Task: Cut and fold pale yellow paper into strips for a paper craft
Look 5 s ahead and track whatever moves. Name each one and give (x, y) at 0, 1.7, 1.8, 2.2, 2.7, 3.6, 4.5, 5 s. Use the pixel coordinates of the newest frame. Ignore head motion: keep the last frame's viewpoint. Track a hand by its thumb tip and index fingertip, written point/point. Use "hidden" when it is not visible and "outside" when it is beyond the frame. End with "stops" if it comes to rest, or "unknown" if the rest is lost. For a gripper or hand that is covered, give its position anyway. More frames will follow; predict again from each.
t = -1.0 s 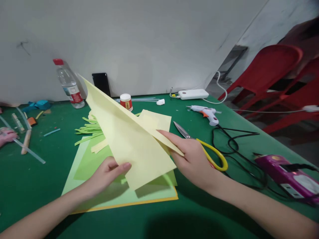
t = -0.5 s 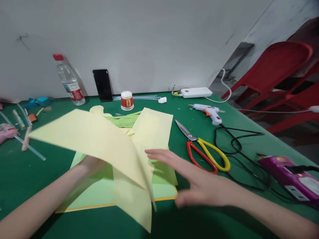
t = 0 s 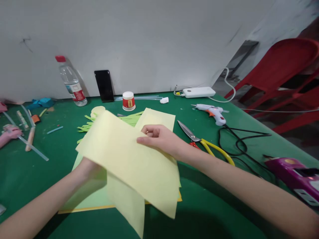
large pale yellow paper sheet with a slit: (131, 161) (146, 144) (147, 146) (147, 163) (146, 137) (149, 126) (147, 130) (145, 148)
left hand: (116, 142)/(115, 140) (118, 144)/(116, 147) (119, 143)/(118, 144) (128, 149)/(128, 146) (115, 137)/(110, 151) (117, 138)/(113, 152) (117, 137)/(118, 133) (118, 139)/(114, 150)
right hand: (137, 143)/(147, 142) (173, 128)/(167, 132) (172, 129)/(167, 133) (159, 144)/(175, 150) (169, 132)/(170, 143) (179, 128)/(190, 144) (175, 132)/(191, 147) (169, 132)/(181, 147)

